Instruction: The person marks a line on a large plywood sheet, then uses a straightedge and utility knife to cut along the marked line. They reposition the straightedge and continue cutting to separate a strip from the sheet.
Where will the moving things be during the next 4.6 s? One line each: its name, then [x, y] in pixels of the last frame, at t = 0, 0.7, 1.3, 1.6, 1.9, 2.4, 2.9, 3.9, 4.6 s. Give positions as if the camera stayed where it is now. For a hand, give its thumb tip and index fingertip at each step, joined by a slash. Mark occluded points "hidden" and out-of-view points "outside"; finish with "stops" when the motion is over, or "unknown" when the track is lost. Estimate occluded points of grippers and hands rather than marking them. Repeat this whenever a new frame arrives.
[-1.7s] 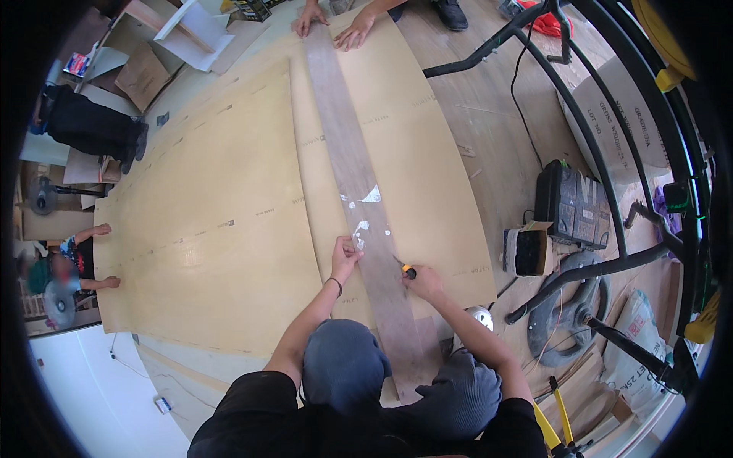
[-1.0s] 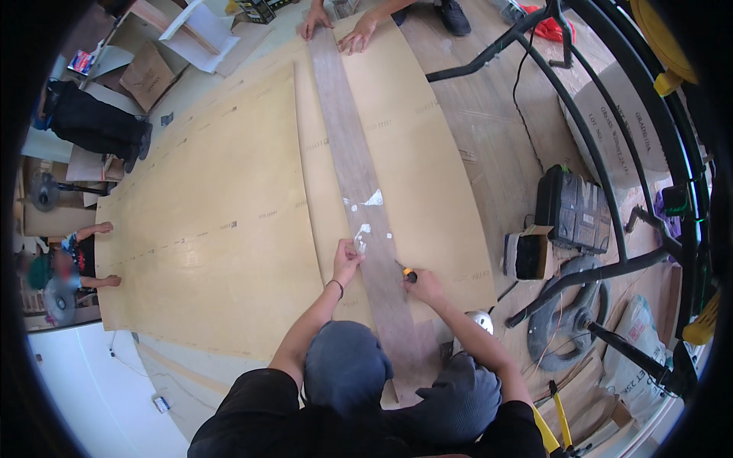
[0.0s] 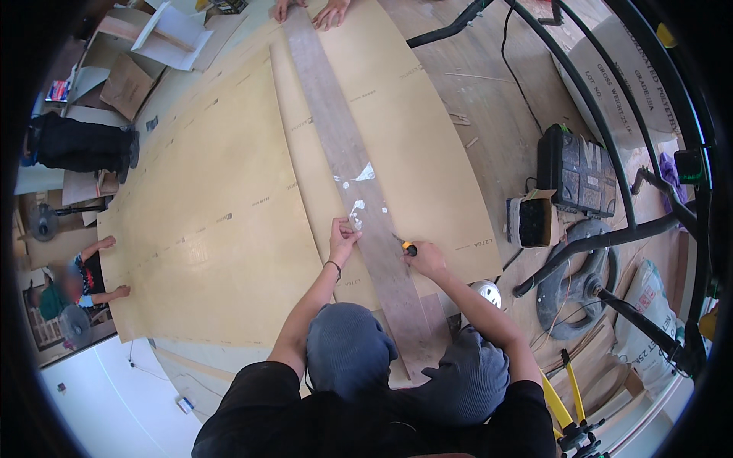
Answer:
yellow and black utility knife: [409, 248] [405, 247] [404, 246] [404, 246] [406, 246] [410, 246] [433, 247] [460, 265] [505, 152]
left hand: [361, 234]/[348, 220] [356, 232]/[343, 217] [354, 231]/[340, 217] [357, 232]/[341, 217] [370, 240]/[346, 217] [374, 241]/[348, 217] [380, 242]/[353, 201] [343, 198]/[336, 182] [341, 158]/[309, 154]
right hand: [403, 260]/[410, 255] [403, 254]/[407, 252] [400, 258]/[404, 252] [401, 258]/[404, 252] [401, 257]/[406, 252] [403, 256]/[409, 252] [423, 262]/[432, 242] [452, 274]/[465, 256] [498, 158]/[512, 150]

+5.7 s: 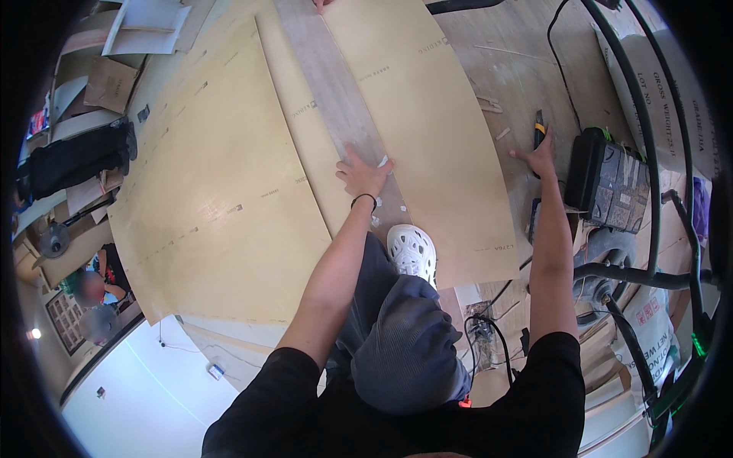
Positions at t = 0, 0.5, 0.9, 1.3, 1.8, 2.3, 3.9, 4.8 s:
left hand: [391, 166]/[344, 144] [391, 167]/[344, 145] [390, 166]/[343, 145] [390, 171]/[335, 167] [405, 195]/[356, 179] [409, 195]/[359, 175] [401, 204]/[362, 185] [391, 203]/[355, 182]
right hand: [511, 153]/[552, 124] [513, 153]/[552, 125] [510, 153]/[550, 124] [509, 153]/[551, 124] [510, 155]/[550, 124] [538, 150]/[566, 136] unknown

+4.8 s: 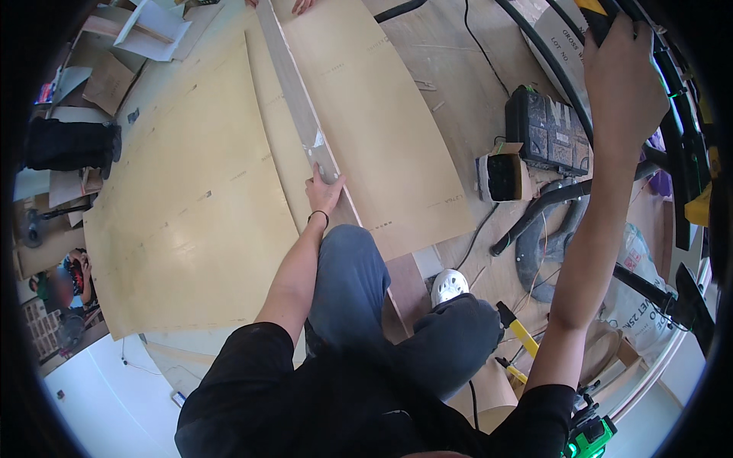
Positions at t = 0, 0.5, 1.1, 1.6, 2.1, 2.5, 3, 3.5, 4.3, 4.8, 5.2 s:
yellow and black utility knife: [599, 19] [544, 95] [477, 174] [412, 269] [403, 266] stops
left hand: [345, 177]/[314, 164] [347, 178]/[313, 165] [356, 175]/[315, 159] [362, 173]/[317, 158] [358, 174]/[306, 166] [360, 177]/[309, 169] [359, 176]/[309, 169] [361, 177]/[311, 171] [363, 179]/[312, 172] [360, 175]/[314, 171] [336, 175]/[312, 175]

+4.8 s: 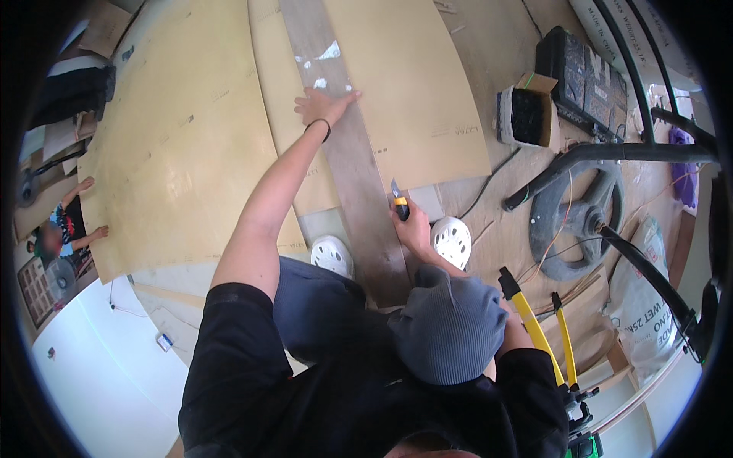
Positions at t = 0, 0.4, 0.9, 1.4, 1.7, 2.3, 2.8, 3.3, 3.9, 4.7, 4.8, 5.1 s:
left hand: [358, 96]/[305, 91] [331, 95]/[304, 96] [330, 96]/[304, 96] [340, 105]/[304, 92] [344, 113]/[301, 92] [354, 126]/[304, 104] [355, 126]/[307, 108] [355, 126]/[304, 105] [356, 127]/[304, 106] [357, 128]/[311, 109] stops

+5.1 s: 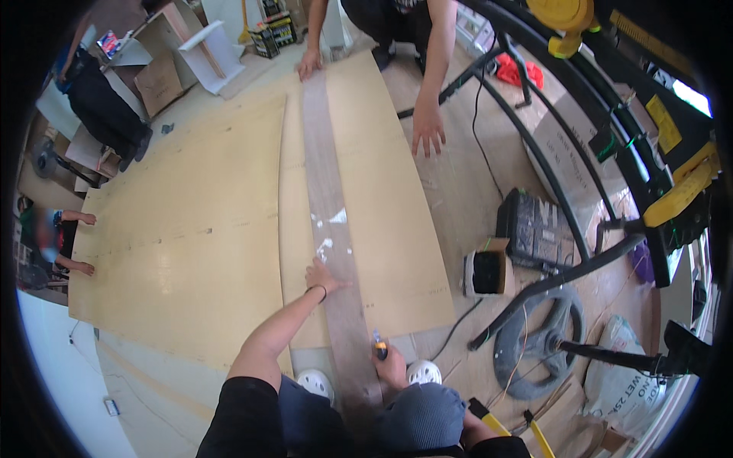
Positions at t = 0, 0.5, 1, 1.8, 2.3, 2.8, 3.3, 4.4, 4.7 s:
yellow and black utility knife: [381, 350] [382, 350] [382, 350] [382, 351] [391, 349] [442, 321] [392, 273] [352, 190] [353, 204]
left hand: [351, 286]/[313, 258] [352, 286]/[315, 261] [350, 286]/[314, 261] [350, 284]/[316, 252] [352, 286]/[335, 240] [355, 289]/[344, 239] [357, 264]/[347, 231] [335, 197]/[331, 182] [334, 197]/[329, 182]
right hand: [371, 356]/[381, 348] [370, 355]/[383, 349] [370, 356]/[382, 349] [371, 352]/[383, 343] [384, 354]/[392, 340] [435, 324]/[446, 316] [384, 273]/[394, 272] [344, 187]/[353, 185] [342, 186]/[351, 183]

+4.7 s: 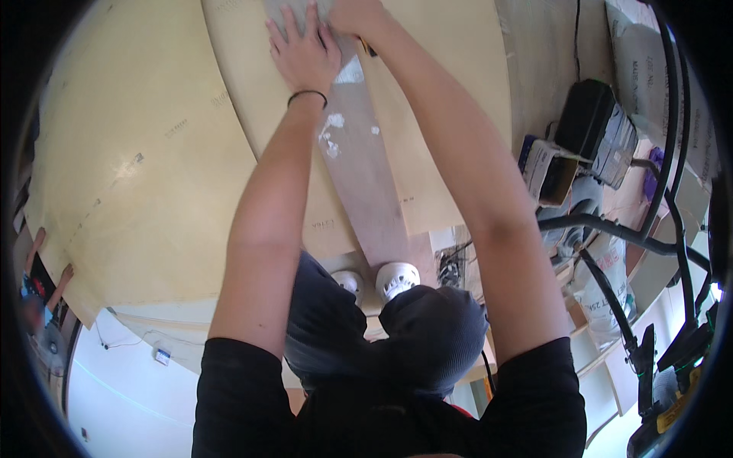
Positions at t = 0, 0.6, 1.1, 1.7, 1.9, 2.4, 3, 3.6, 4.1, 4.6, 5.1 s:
yellow and black utility knife: [357, 32] [392, 160] [411, 248] [399, 133] [356, 22] [359, 24] [397, 180] [422, 261] [352, 13] [372, 30] [376, 104]
right hand: [335, 6]/outside [355, 70]/[368, 65] [409, 250]/[416, 242] [391, 135]/[400, 124] [344, 10]/[356, 8] outside [393, 180]/[401, 175] [416, 259]/[422, 251] outside outside [371, 105]/[381, 105]

